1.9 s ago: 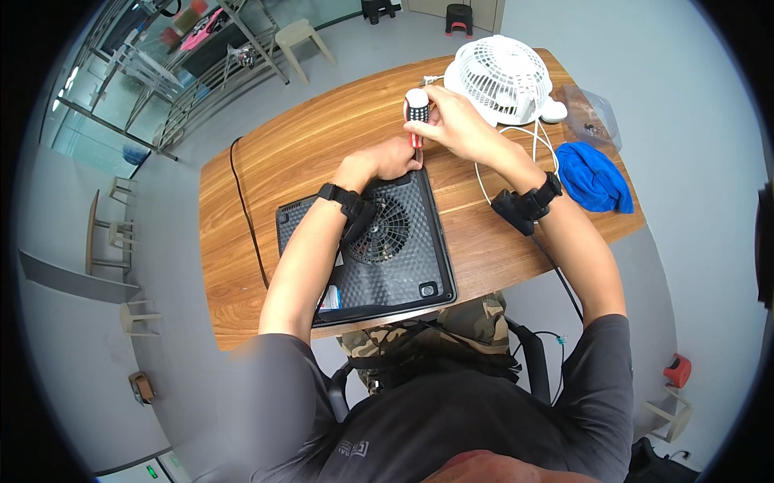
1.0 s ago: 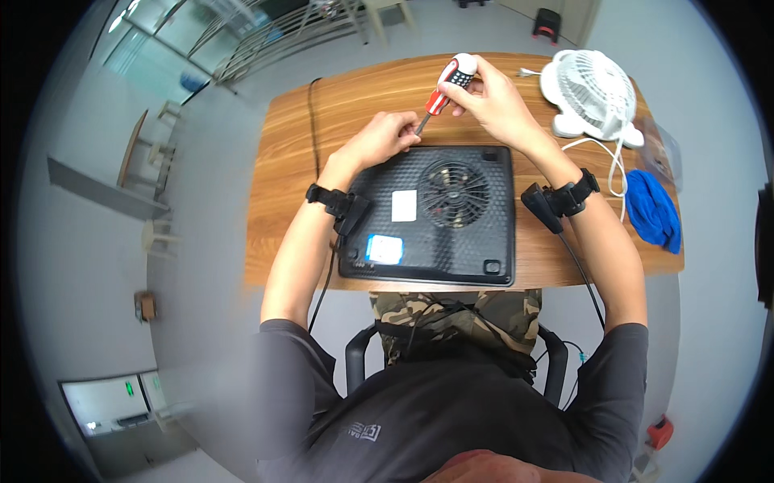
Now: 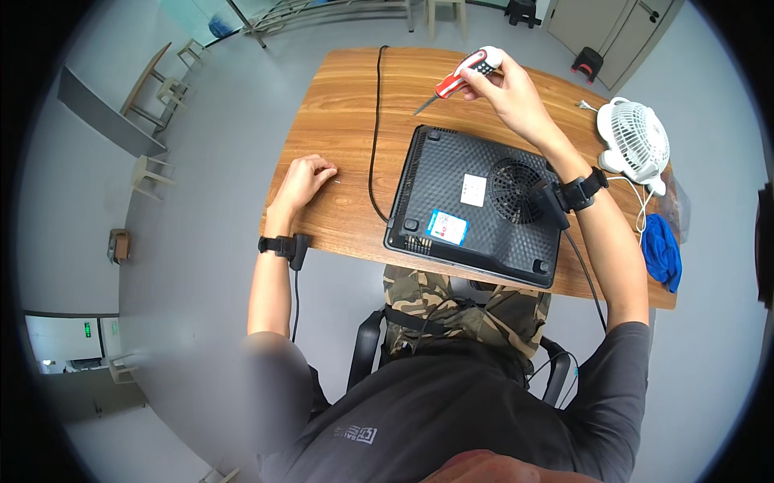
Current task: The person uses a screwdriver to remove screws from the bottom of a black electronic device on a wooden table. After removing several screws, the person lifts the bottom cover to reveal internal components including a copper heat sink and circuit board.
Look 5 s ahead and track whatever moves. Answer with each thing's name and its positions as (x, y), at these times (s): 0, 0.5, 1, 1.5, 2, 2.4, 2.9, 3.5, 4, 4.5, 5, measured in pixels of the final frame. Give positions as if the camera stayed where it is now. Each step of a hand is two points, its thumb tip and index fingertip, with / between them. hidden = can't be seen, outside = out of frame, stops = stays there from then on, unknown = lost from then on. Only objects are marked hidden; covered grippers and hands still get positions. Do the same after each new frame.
red and white star-patterned screwdriver: (460, 78) (443, 89) (437, 85) (394, 199) (389, 218) (386, 211) (379, 209) (380, 208) (382, 202) stops
left hand: (333, 172)/(332, 170) (335, 175)/(333, 172) (361, 170)/(361, 166) (389, 195)/(393, 188) (387, 215)/(385, 212) (384, 236)/(375, 223) (387, 232)/(380, 214) (396, 231)/(380, 210) (394, 229)/(378, 212) (395, 231)/(379, 211) (392, 231)/(383, 206)
right hand: (461, 72)/(462, 66) (440, 89)/(448, 79) (432, 83)/(441, 74) (400, 215)/(386, 184) (390, 235)/(387, 212) (381, 235)/(383, 210) (365, 222)/(382, 199) (371, 210)/(378, 192) (380, 214)/(387, 192) (375, 224)/(385, 192) (383, 227)/(391, 198)

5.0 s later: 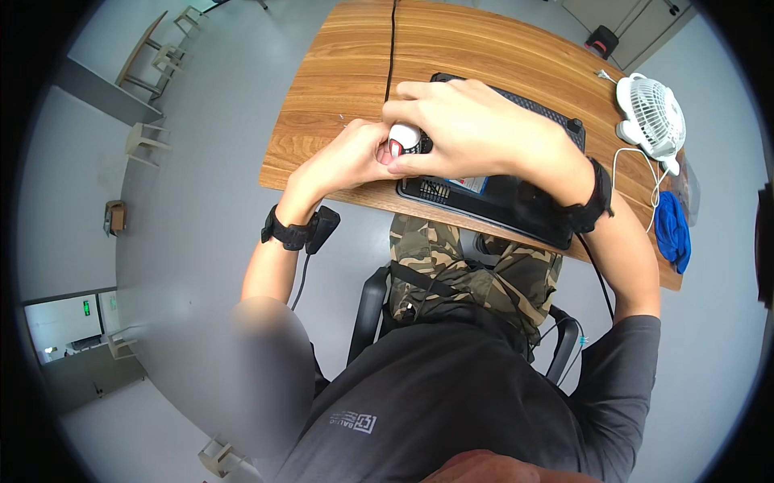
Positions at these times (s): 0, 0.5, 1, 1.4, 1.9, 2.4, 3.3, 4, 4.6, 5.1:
left hand: (407, 176)/(398, 149) (409, 176)/(397, 156) (411, 179)/(399, 156) (415, 176)/(401, 149) (418, 177)/(401, 150) (420, 177)/(405, 151) (415, 175)/(401, 151) (413, 174)/(395, 156) (415, 181)/(400, 156) (393, 187)/(390, 170)
right hand: (403, 165)/(412, 135) (403, 161)/(402, 132) (407, 155)/(417, 136) (404, 154)/(408, 127) (400, 151)/(407, 127) (401, 152)/(403, 126) (399, 151)/(394, 125) (396, 161)/(396, 136) (393, 153)/(405, 129) (388, 141)/(403, 114)

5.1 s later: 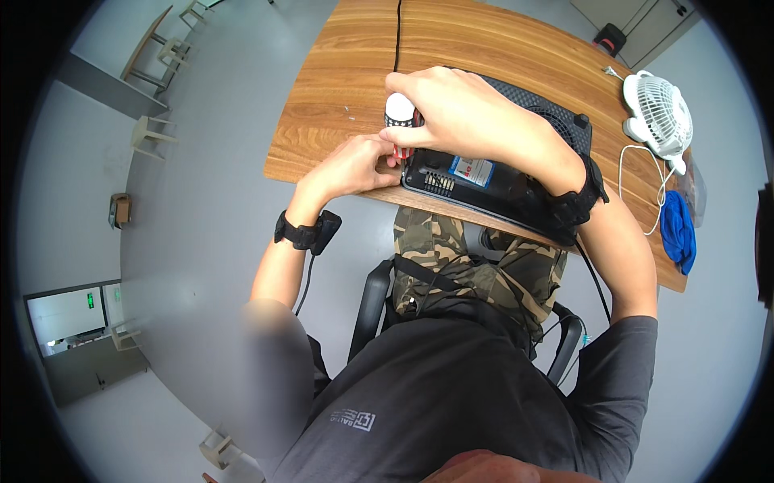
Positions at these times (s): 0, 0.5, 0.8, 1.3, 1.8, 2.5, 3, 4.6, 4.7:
red and white star-patterned screwdriver: (399, 126) (402, 96) (416, 59) (411, 59) (482, 29) (469, 15) (451, 17) (444, 28) (445, 27)
small silver screw: hidden hidden (373, 112) hidden hidden (352, 83) (352, 83) hidden hidden
left hand: (397, 179)/(394, 162) (381, 142)/(375, 135) (377, 124)/(366, 120) (363, 116)/(354, 114) (354, 121)/(354, 116) (453, 151)/(470, 111) (455, 155)/(472, 123) (444, 49)/(438, 33) (448, 46)/(441, 29)
right hand: (392, 132)/(407, 105) (392, 98)/(413, 74) (408, 52)/(437, 44) (406, 54)/(433, 42) (471, 19)/(497, 22) (463, 17)/(484, 7) (440, 23)/(462, 12) (420, 30)/(453, 26) (420, 29)/(454, 26)

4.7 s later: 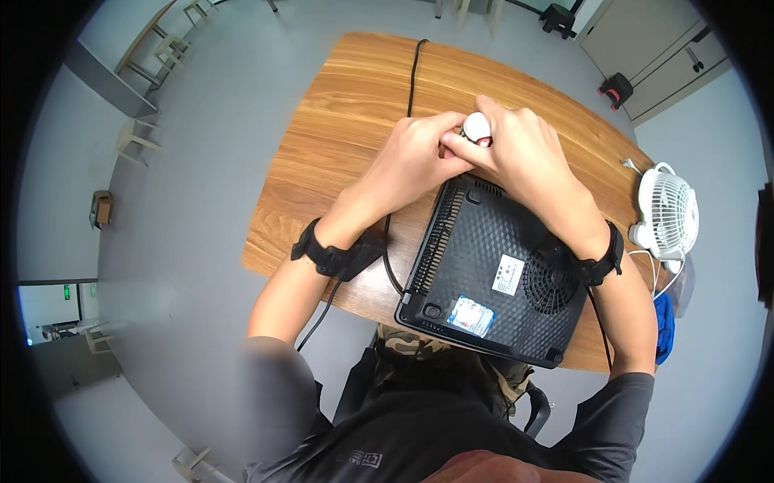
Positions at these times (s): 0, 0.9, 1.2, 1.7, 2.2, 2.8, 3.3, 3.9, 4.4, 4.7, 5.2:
red and white star-patterned screwdriver: (474, 133) (489, 130) (473, 138) (492, 134) (483, 136) (490, 141) (493, 138) (492, 137) (494, 133) (488, 140) (483, 138)
left hand: (472, 161)/(467, 131) (485, 163)/(466, 145) (479, 162)/(463, 149) (493, 164)/(475, 150) (491, 164)/(464, 146) (494, 162)/(481, 140) (487, 167)/(474, 145) (490, 165)/(474, 143) (487, 158)/(464, 145) (487, 168)/(461, 154) (488, 163)/(463, 145)
right hand: (443, 140)/(485, 131) (462, 130)/(502, 118) (468, 153)/(478, 130) (474, 144)/(496, 120) (484, 151)/(487, 127) (499, 155)/(504, 130) (498, 145)/(494, 120) (487, 148)/(503, 124) (475, 140)/(508, 124) (484, 157)/(492, 125) (488, 151)/(490, 124)

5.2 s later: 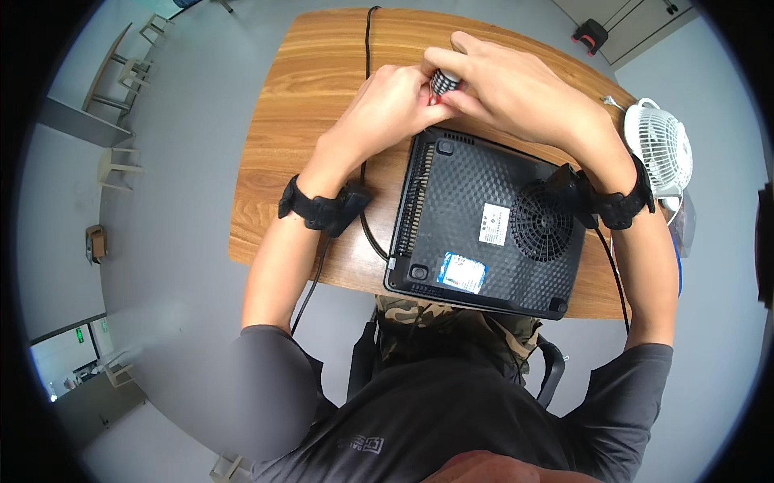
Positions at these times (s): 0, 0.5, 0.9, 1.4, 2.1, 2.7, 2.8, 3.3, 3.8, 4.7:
right hand: (445, 96)/(444, 69) (438, 92)/(440, 63) (438, 81)/(456, 58) (426, 84)/(447, 58) (429, 87)/(456, 67) (424, 82)/(438, 57) (423, 84)/(424, 62) (435, 83)/(441, 58) (431, 82)/(453, 58) (431, 108)/(430, 83)

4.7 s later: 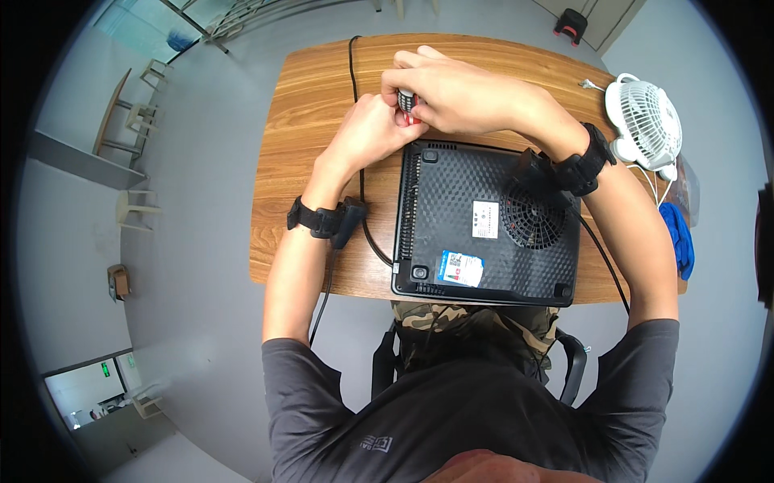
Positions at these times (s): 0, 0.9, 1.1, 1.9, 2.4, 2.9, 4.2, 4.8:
red and white star-patterned screwdriver: (408, 106) (412, 93) (413, 88) (492, 88) (494, 97) (483, 101) (480, 105) (439, 125)
small silver screw: hidden hidden hidden (414, 143) hidden hidden (404, 139) (359, 166)
left hand: (424, 128)/(402, 123) (427, 126)/(406, 120) (421, 125)/(409, 117) (406, 142)/(410, 138) (410, 141)/(404, 143) (409, 141)/(404, 145) (398, 138)/(399, 142) (323, 194)/(317, 195)
right hand: (407, 122)/(405, 101) (399, 104)/(416, 82) (400, 98)/(417, 77) (482, 80)/(505, 74) (482, 89)/(508, 85) (469, 97)/(493, 86) (471, 102)/(487, 88) (428, 122)/(447, 107)

